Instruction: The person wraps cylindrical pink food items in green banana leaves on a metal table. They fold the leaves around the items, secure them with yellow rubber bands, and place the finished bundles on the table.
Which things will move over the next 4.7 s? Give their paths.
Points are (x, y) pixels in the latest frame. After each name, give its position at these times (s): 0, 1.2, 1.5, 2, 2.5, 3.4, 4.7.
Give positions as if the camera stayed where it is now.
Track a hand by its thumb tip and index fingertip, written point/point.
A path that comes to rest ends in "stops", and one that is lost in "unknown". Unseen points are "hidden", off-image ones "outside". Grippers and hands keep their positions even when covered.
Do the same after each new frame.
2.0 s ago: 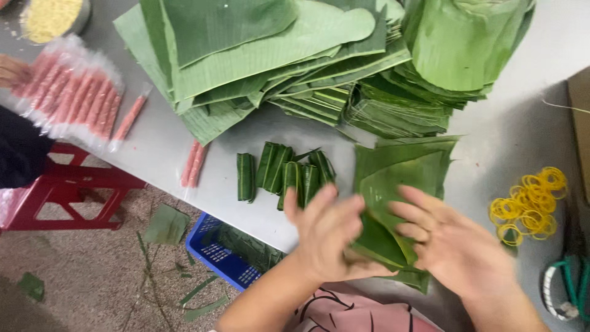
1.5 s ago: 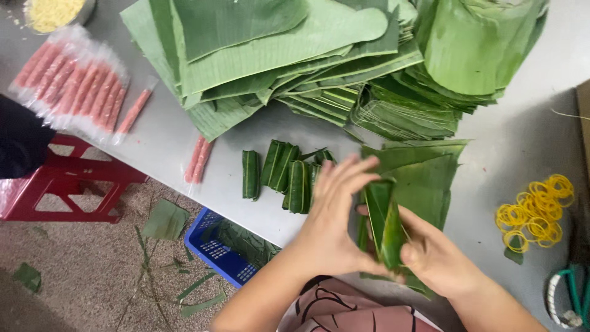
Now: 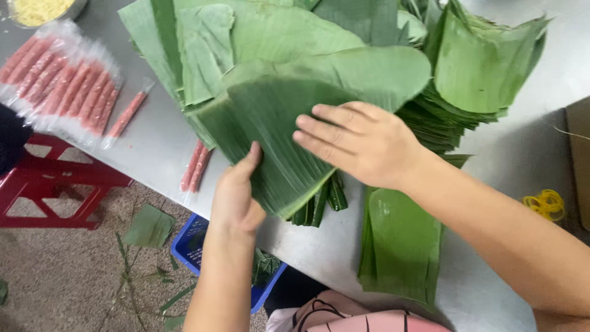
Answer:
large dark green banana leaves: (290, 129) (190, 207) (198, 162) (309, 190) (289, 181) (129, 217) (377, 263)
torn banana leaf scrap: hidden (361, 170) (473, 134) (440, 174) (405, 214) (294, 259) hidden
left hand: (253, 147)/(271, 138) (203, 190)/(214, 189) (199, 177)/(200, 155) (313, 207)/(312, 185) (303, 175)/(314, 177) (87, 209)/(81, 172) (359, 229)/(387, 229)
right hand: (333, 150)/(306, 134) (468, 141)/(458, 128) (488, 175)/(496, 155) (359, 230)/(400, 159) (393, 229)/(390, 229) (298, 276)/(290, 257) (391, 312)/(379, 269)

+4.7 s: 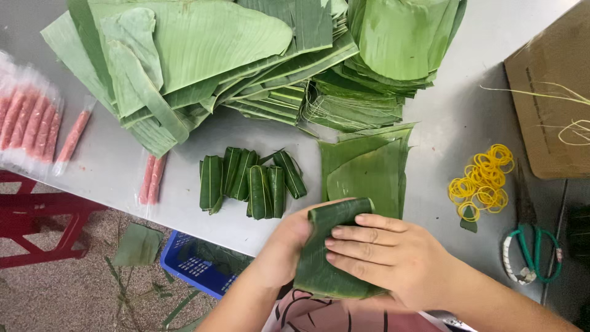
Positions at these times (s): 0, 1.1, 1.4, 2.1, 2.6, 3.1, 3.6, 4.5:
large dark green banana leaves: (334, 249) (368, 197) (362, 196) (361, 201) (361, 201) (362, 194) (357, 191) (359, 214)
pink meat stick in plastic: (147, 179) (144, 173) (143, 172) (353, 228) (361, 222) hidden hidden hidden
glossy cut banana leaf wrapper: (369, 180) (369, 180) (369, 180) (369, 180) (369, 180) (369, 180) (369, 180) (381, 204)
left hand: (317, 217)/(346, 212) (157, 162)/(145, 162) (144, 161)/(132, 166) (327, 220)/(337, 217) (343, 224)/(334, 227) (353, 219)/(350, 205) (352, 209)/(347, 193) (353, 216)/(352, 205)
right hand: (354, 294)/(335, 255) (358, 239)/(347, 216) (357, 238)/(346, 220) (391, 237)/(382, 233) (382, 224)/(401, 230) (378, 220)/(374, 207) (370, 210)/(366, 193) (374, 219)/(369, 201)

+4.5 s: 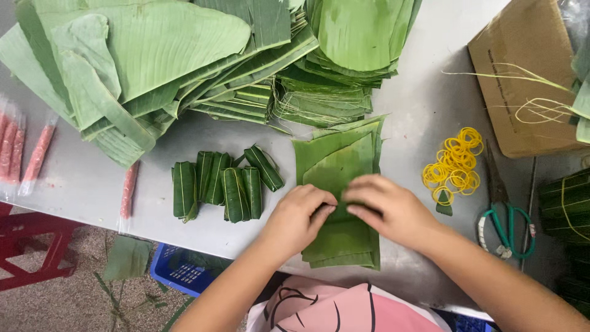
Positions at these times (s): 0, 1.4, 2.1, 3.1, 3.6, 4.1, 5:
glossy cut banana leaf wrapper: (339, 198) (333, 173) (120, 185) (259, 299) (350, 272) (379, 231) (409, 241)
left hand: (333, 210)/(332, 200) (338, 186)/(319, 150) (134, 186)/(104, 148) (346, 281)/(318, 184) (330, 257)/(360, 209) (360, 270)/(356, 205) (376, 280)/(369, 207)
right hand: (354, 212)/(348, 195) (347, 187)/(340, 155) (284, 231)/(285, 214) (341, 275)/(322, 213) (344, 255)/(333, 241) (375, 233)/(364, 203) (462, 157)/(468, 154)

